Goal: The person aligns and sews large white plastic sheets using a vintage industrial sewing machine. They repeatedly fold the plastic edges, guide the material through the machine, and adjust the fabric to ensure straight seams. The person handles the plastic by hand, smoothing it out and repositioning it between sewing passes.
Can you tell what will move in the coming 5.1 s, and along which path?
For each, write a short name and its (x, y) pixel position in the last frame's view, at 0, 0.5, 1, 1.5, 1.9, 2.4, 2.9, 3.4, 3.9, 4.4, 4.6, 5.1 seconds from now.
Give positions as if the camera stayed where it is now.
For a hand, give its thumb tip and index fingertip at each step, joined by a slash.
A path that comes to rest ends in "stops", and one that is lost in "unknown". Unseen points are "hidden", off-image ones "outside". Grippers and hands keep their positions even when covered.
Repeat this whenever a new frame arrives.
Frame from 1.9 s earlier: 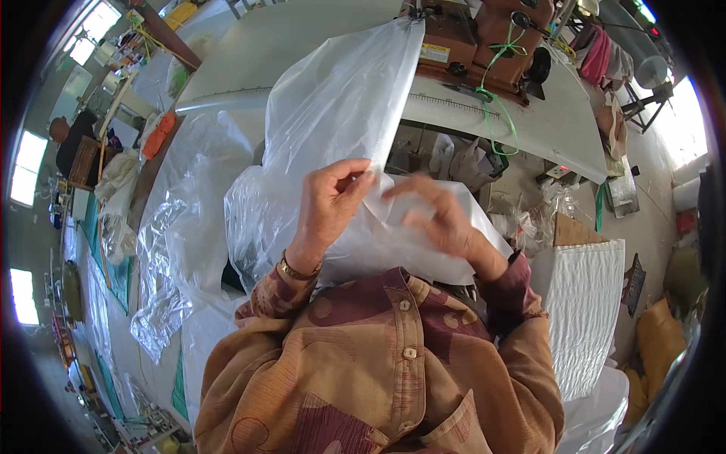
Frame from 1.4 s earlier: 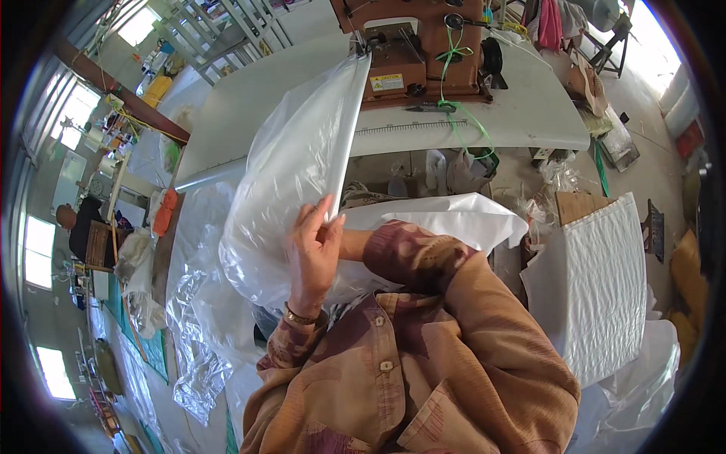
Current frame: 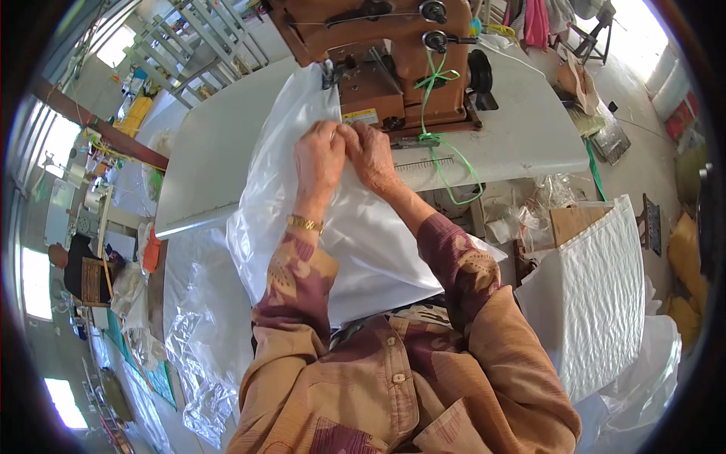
large white plastic sheet with clear film layer: (312, 199) (308, 221) (307, 232) (291, 259) (287, 259) (301, 250) (303, 240) (303, 240) (306, 235) (308, 232) (312, 229) (296, 255)
left hand: (337, 135)/(337, 128) (329, 287)/(294, 267) (321, 294)/(287, 274) (251, 341)/(238, 336) (281, 298)/(286, 291) (307, 389)/(302, 387) (334, 324)/(322, 295) (339, 286)/(335, 270) (301, 278)/(306, 281) (307, 286)/(313, 287) (318, 289)/(320, 289) (362, 293)/(358, 294)
right hand: (340, 127)/(351, 141) (361, 145)/(369, 134) (338, 239)/(339, 223) (341, 294)/(341, 299) (347, 292)/(346, 297) (325, 304)/(323, 314) (345, 303)/(352, 299) (348, 349)/(346, 332) (336, 280)/(340, 292) (406, 205)/(411, 194) (396, 214)/(402, 207) (380, 328)/(395, 322)

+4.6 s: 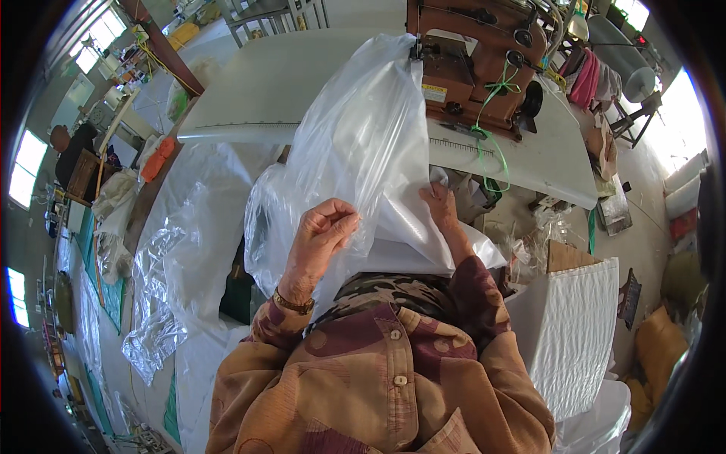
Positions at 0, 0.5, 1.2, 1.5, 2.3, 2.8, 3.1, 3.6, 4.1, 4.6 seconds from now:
large white plastic sheet with clear film layer: (349, 173) (344, 177) (338, 182) (333, 186) (309, 167) (335, 158) (345, 151) (347, 140) (351, 133) (347, 156)
left hand: (355, 215)/(355, 217) (393, 233)/(389, 233) (387, 234)/(385, 238) (381, 233)/(379, 227) (333, 214)/(335, 192) (381, 230)/(387, 218) (382, 217)/(390, 204) (396, 141)/(401, 131) (408, 92)/(409, 86) (388, 218)/(385, 197)
right hand: (420, 192)/(425, 189) (400, 271)/(414, 270) (366, 305)/(380, 298) (364, 304)/(371, 296) (301, 249)/(297, 240) (401, 99)/(410, 113) (402, 99)/(410, 114) (402, 101)/(407, 117) (414, 94)/(412, 108) (420, 117)/(414, 130)

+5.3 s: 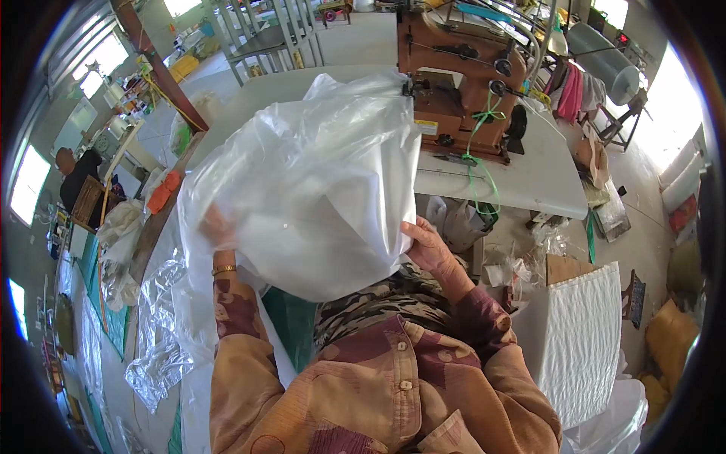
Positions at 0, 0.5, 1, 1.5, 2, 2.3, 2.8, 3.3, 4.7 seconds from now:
large white plastic sheet with clear film layer: (315, 182) (326, 189) (277, 165) (307, 179) (305, 186) (311, 179) (313, 186) (314, 196) (312, 208)
left hand: (245, 218)/(236, 214) (334, 265)/(329, 255) (217, 217)/(203, 209) (262, 238)/(261, 230) (304, 161)/(302, 147) (293, 155)/(289, 155) (367, 236)/(359, 229) (381, 241)/(379, 237) (382, 246)/(378, 221)
right hand: (405, 223)/(391, 217) (424, 232)/(408, 233) (390, 239)/(381, 247) (369, 262)/(369, 262) (401, 240)/(404, 242) (398, 243)/(400, 247) (384, 267)/(389, 264) (374, 286)/(388, 286) (361, 232)/(361, 225)

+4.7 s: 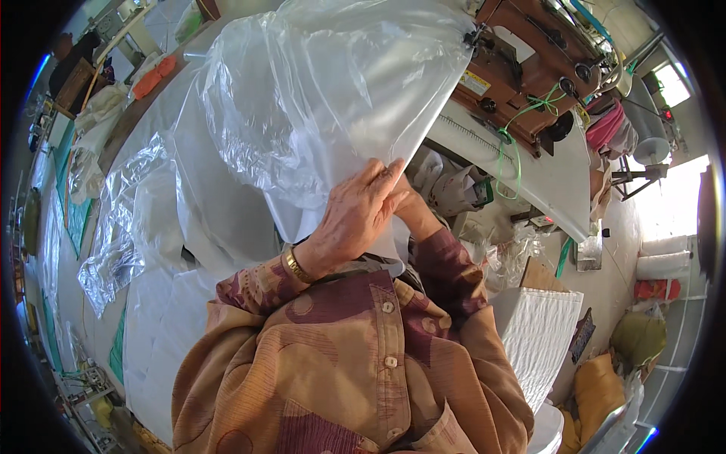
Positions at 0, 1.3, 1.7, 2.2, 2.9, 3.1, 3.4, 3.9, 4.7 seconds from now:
large white plastic sheet with clear film layer: (323, 119) (327, 93) (354, 74) (356, 74) (361, 79) (354, 82) (353, 88) (354, 90) (368, 108)
left hand: (394, 189)/(402, 160) (400, 195)/(410, 178) (422, 143)/(429, 135) (452, 71)/(456, 66) (400, 156)/(391, 122) (388, 149)/(383, 132) (397, 151)/(390, 134) (391, 155)/(390, 140) (395, 150)/(392, 146)
right hand: (368, 164)/(369, 156) (447, 81)/(444, 91) (449, 82)/(447, 98) (457, 79)/(444, 90) (457, 153)/(455, 142) (466, 166)/(464, 162) (450, 173)/(443, 171) (439, 180)/(433, 183) (450, 186)/(460, 172)

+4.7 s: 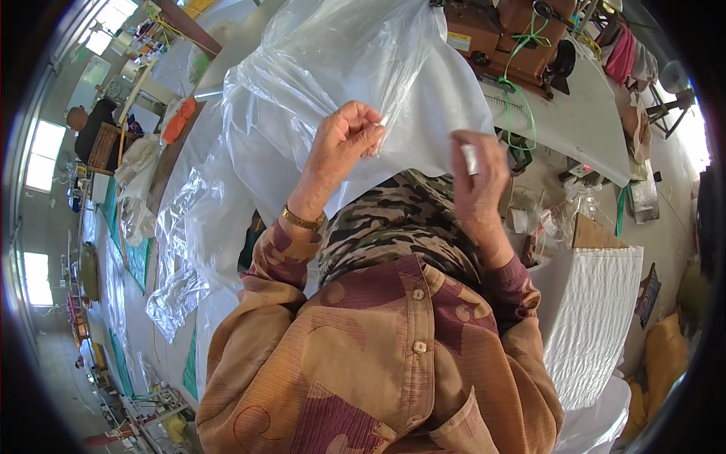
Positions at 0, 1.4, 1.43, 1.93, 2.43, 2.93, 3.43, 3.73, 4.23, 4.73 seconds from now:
large white plastic sheet with clear film layer: (346, 96) (364, 97) (365, 97) (373, 92) (372, 93) (371, 92) (376, 85) (376, 79) (371, 88) (363, 99)
left hand: (383, 127)/(381, 124) (439, 183)/(450, 148) (443, 182)/(458, 149) (441, 171)/(427, 153) (432, 172)/(431, 95) (414, 160)/(410, 143) (437, 152)/(438, 145) (449, 142)/(450, 138) (444, 154)/(450, 147) (429, 184)/(445, 172)
right hand: (450, 148)/(459, 132) (440, 212)/(442, 202) (441, 213)/(441, 202) (438, 203)/(441, 190) (449, 171)/(443, 162) (449, 167)/(443, 155) (466, 89)/(463, 82) (490, 106)/(493, 99) (474, 156)/(473, 158) (454, 174)/(448, 180)

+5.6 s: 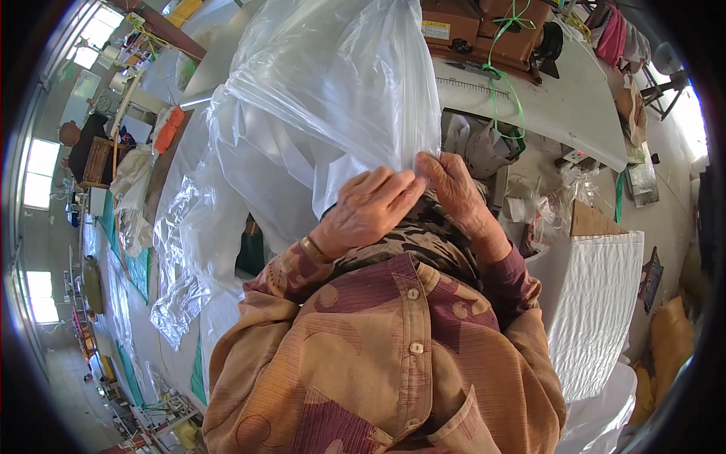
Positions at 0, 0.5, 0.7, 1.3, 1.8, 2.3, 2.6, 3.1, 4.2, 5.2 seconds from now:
large white plastic sheet with clear film layer: (329, 93) (336, 93) (333, 92) (320, 103) (310, 92) (313, 104) (316, 108) (318, 116) (325, 106) (319, 111)
left hand: (402, 196)/(417, 181) (275, 115)/(282, 90) (246, 163)/(254, 141) (402, 250)/(412, 222) (217, 154)/(226, 128) (328, 178)/(341, 177) (347, 158)/(353, 162) (330, 183)/(337, 192) (393, 170)/(408, 169) (406, 170)/(404, 154)
right hand: (425, 154)/(422, 174) (437, 141)/(418, 161) (425, 147)/(416, 143) (442, 119)/(425, 113) (409, 160)/(401, 162) (388, 157)/(382, 171) (390, 158)/(383, 163) (392, 158)/(387, 175) (407, 171)/(410, 182) (410, 186)/(415, 182)

